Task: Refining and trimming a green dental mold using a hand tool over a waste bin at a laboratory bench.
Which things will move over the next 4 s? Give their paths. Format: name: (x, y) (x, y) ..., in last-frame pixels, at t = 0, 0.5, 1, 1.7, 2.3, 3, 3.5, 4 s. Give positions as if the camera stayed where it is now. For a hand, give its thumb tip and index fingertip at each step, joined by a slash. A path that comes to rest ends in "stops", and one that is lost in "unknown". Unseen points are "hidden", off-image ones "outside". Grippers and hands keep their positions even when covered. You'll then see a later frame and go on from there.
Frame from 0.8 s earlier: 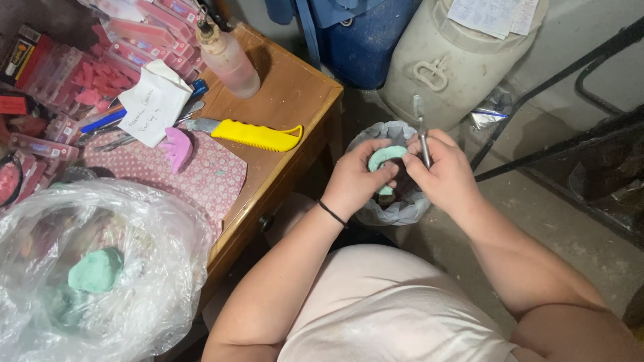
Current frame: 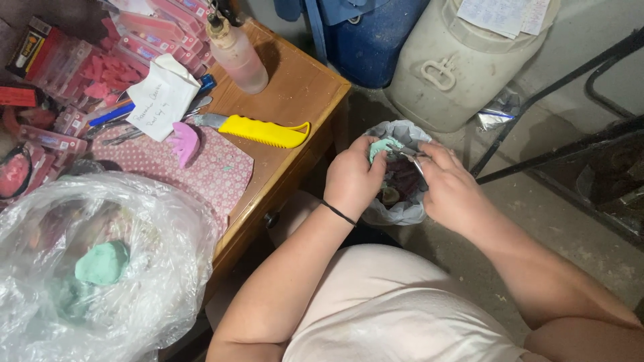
green horseshoe-shaped dental mold: (380, 150) (376, 151) (375, 148) (391, 156) (390, 155) (398, 151) (401, 151) (339, 207)
metal cutting pliers: (413, 161) (409, 161) (424, 158) (445, 152) (423, 160) (427, 157) (445, 155) (325, 69)
left hand: (382, 151)/(374, 142) (375, 153)/(370, 146) (382, 148)/(384, 140) (399, 158)/(395, 142) (390, 157)/(389, 135) (403, 155)/(403, 141) (397, 160)/(403, 146) (357, 225)/(353, 178)
right hand: (430, 189)/(421, 160) (424, 187)/(417, 173) (454, 194)/(426, 160) (451, 184)/(430, 148) (434, 192)/(416, 157) (459, 176)/(433, 143) (478, 179)/(455, 151) (326, 93)/(334, 75)

